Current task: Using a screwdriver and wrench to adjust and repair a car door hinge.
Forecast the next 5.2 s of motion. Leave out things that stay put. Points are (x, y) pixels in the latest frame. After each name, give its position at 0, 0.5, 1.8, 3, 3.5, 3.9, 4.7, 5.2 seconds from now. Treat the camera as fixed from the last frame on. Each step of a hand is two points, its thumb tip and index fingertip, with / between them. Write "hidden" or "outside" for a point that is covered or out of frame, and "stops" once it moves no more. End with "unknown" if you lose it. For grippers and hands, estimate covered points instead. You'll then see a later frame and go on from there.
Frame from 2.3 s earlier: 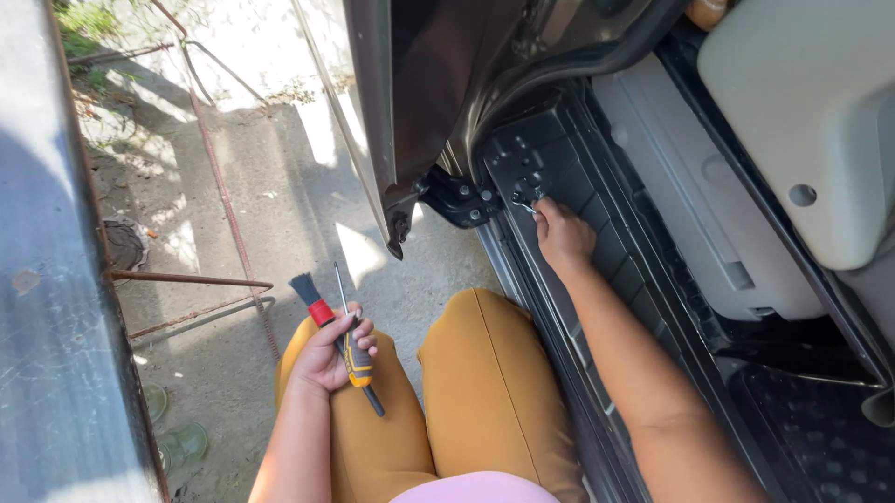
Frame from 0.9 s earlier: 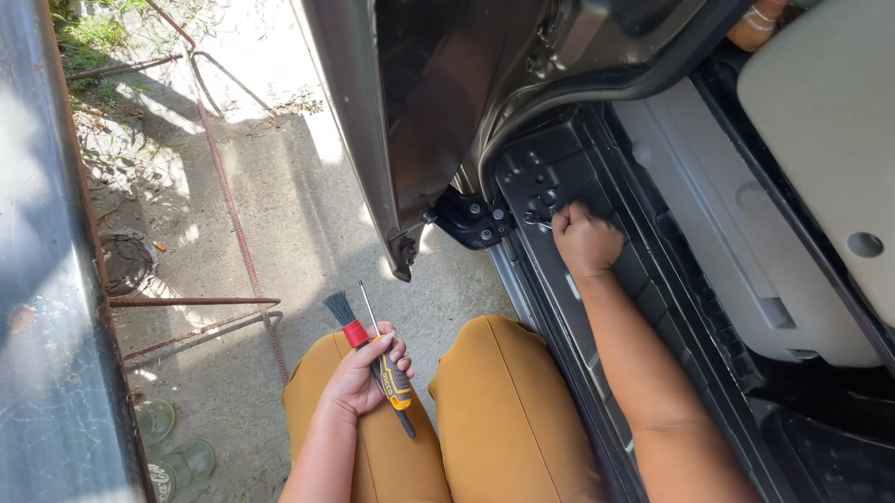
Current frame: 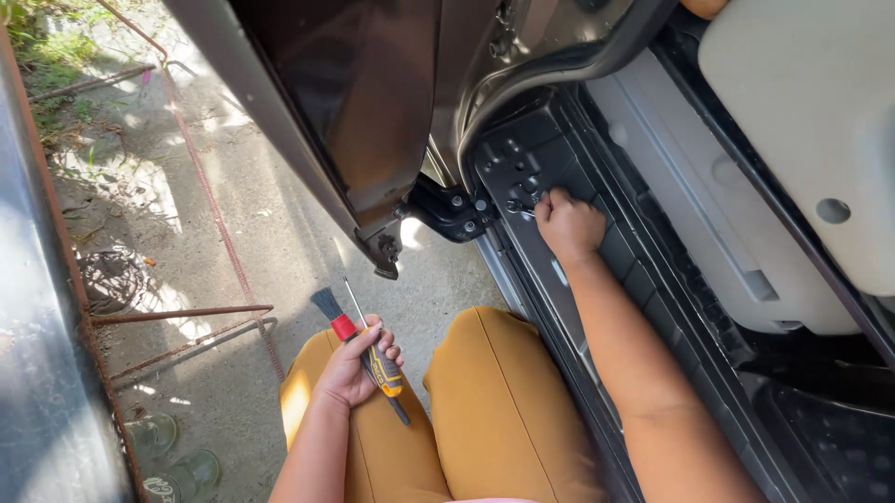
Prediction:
yellow and grey screwdriver: (376, 356) (378, 360) (378, 379) (397, 378) (393, 375) (394, 367) stops
black brush with red collar: (354, 342) (353, 342) (354, 363) (373, 357) (371, 358) (371, 350) stops
silver socket wrench: (526, 211) (525, 210) (536, 212) (507, 173) (500, 161) (491, 171) (504, 172) (510, 179)
left hand: (378, 329)/(379, 323) (377, 332)/(380, 324) (379, 350)/(381, 341) (396, 345)/(402, 335) (396, 346)/(399, 337) (393, 340)/(397, 329) (393, 337)/(402, 326) (394, 336)/(403, 324)
right hand: (548, 194)/(557, 209) (547, 201)/(558, 208) (545, 226)/(551, 212) (510, 180)/(519, 174) (496, 157)/(518, 139) (503, 154)/(500, 151) (514, 183)/(516, 178) (513, 186)/(515, 178)

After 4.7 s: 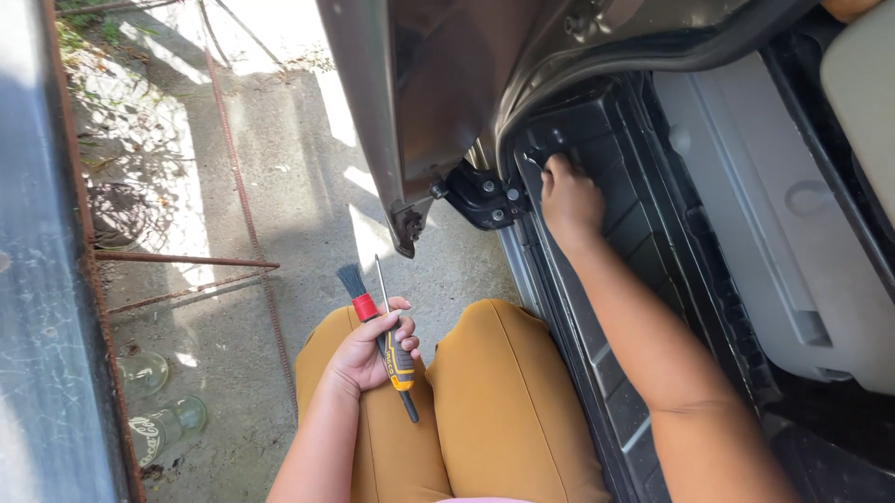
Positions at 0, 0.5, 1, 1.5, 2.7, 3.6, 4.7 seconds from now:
right hand: (546, 176)/(549, 171) (545, 179)/(548, 171) (548, 177)/(549, 170) (548, 169)/(549, 160) (544, 173)/(535, 162) (566, 159)/(555, 151) (556, 166)/(547, 157)

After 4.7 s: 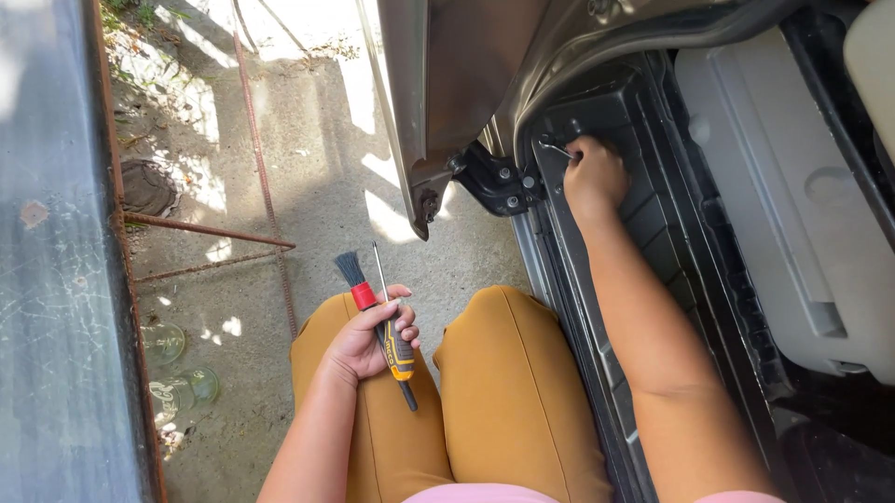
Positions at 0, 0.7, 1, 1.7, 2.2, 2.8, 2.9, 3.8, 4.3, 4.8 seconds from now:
silver socket wrench: (564, 151) (570, 148) (549, 134) (571, 152) (569, 144) (557, 136) (558, 137) (564, 141) (574, 137) (492, 200)
right hand: (576, 158)/(567, 150) (586, 153)/(575, 143) (563, 123)/(558, 124) (586, 161)/(583, 149) (587, 149)/(576, 137) (572, 118)/(570, 133) (550, 120)/(552, 137) (589, 136)/(579, 143) (587, 138)/(579, 129) (492, 211)/(492, 196)

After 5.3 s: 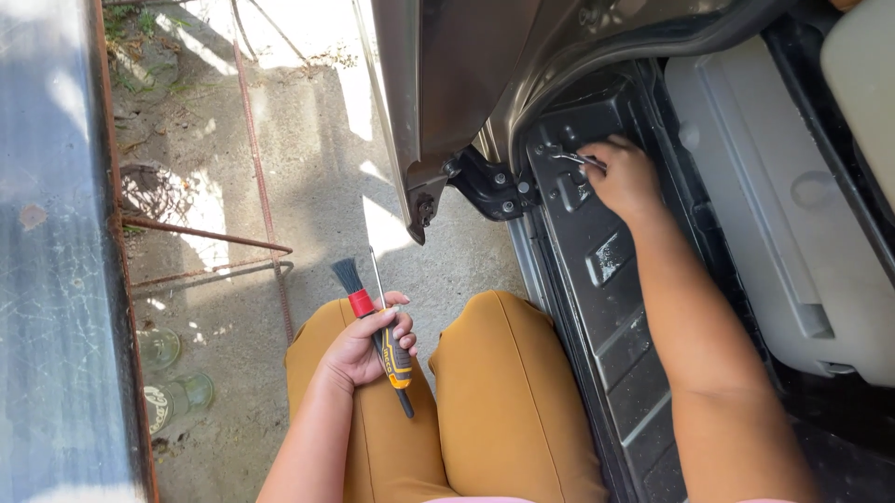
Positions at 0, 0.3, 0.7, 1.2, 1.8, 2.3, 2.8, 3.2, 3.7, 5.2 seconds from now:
silver socket wrench: (580, 159) (572, 156) (546, 168) (544, 182) (568, 148) (535, 166) (551, 171) (578, 161) stops
right hand: (584, 168)/(580, 153) (574, 163)/(569, 148) (541, 187)/(552, 181) (553, 194)/(550, 181) (574, 154)/(565, 142) (533, 203)/(543, 179) (560, 182)/(565, 179) (582, 166)/(583, 153) stops

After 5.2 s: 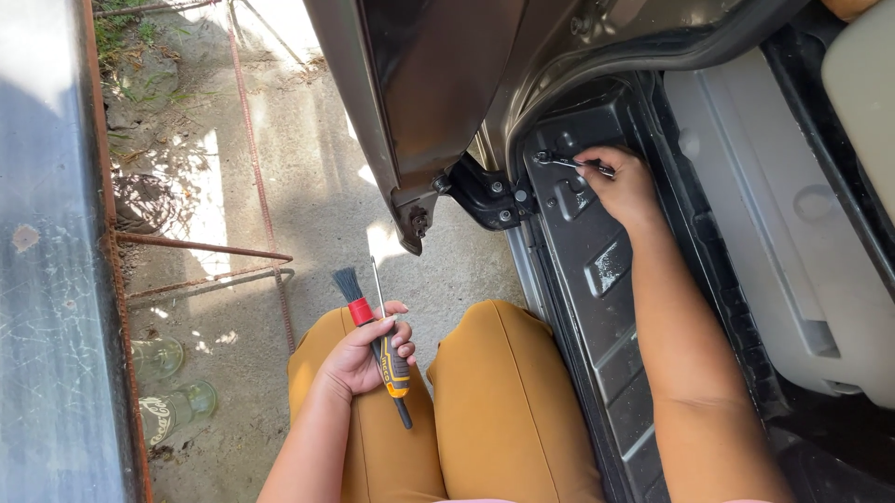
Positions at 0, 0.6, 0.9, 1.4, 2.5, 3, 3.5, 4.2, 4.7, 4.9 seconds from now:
yellow and grey screwdriver: (390, 352) (390, 354) (391, 352) (390, 351) (411, 329) (389, 337) (451, 343) (440, 333) (365, 373) (352, 375)
black brush with red collar: (369, 330) (369, 332) (370, 329) (370, 329) (392, 310) (365, 320) (425, 358) (408, 345) (624, 144) (525, 183)
silver socket wrench: (578, 163) (581, 164) (578, 165) (557, 169) (549, 171) (606, 196) (635, 229) stops
left hand: (391, 323)/(404, 309) (393, 324)/(405, 311) (393, 322)/(406, 309) (392, 321)/(405, 308) (416, 303)/(429, 292) (389, 310)/(400, 294) (472, 345)/(475, 309) (434, 320)/(420, 307) (358, 346)/(340, 331) (349, 344)/(342, 328)
right hand: (579, 169)/(577, 156) (584, 167)/(581, 153) (584, 169)/(577, 157) (565, 181)/(565, 170) (549, 183)/(561, 172) (615, 207)/(630, 202) (473, 377)/(471, 324) (478, 387)/(481, 330) (643, 184)/(630, 187) (581, 218)/(560, 202)

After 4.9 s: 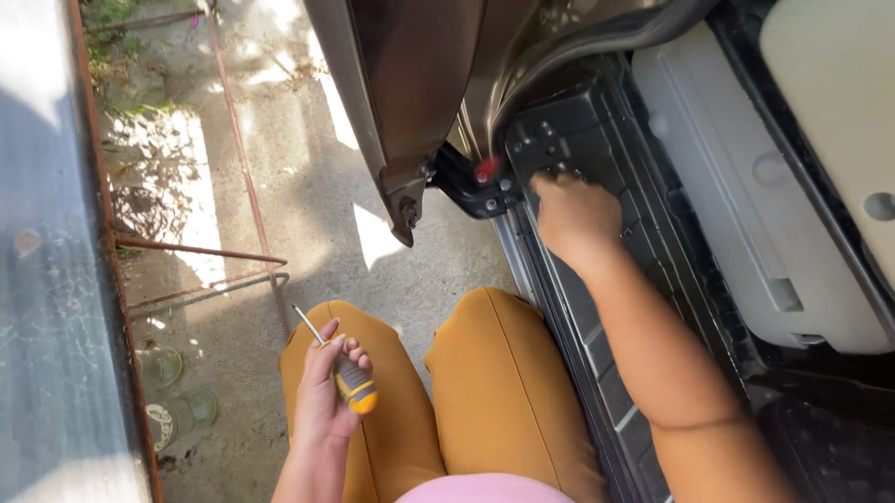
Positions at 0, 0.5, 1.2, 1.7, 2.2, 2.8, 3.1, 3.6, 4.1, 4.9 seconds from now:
yellow and grey screwdriver: (344, 369) (333, 362) (350, 348) (347, 362) (354, 359) (358, 358) (368, 350) (362, 354) (370, 348) (391, 349)
black brush with red collar: (503, 173) (557, 138) (495, 231) (536, 191) (514, 210) (540, 208) (536, 222) (537, 172) (507, 276) (581, 165)
left hand: (340, 339)/(333, 324) (322, 340)/(319, 311) (340, 333)/(341, 312) (339, 342)/(339, 319) (345, 338)/(342, 316) (352, 338)/(351, 314) (366, 330)/(364, 307) (360, 332)/(359, 309) (369, 326)/(370, 300) (399, 336)/(403, 328)
right hand: (559, 203)/(538, 190) (592, 174)/(585, 156) (539, 277)/(528, 249) (599, 185)/(578, 197) (580, 209)/(556, 219) (608, 224)/(586, 232) (588, 238)/(573, 244) (596, 213)/(586, 209) (551, 297)/(546, 293) (601, 213)/(605, 191)

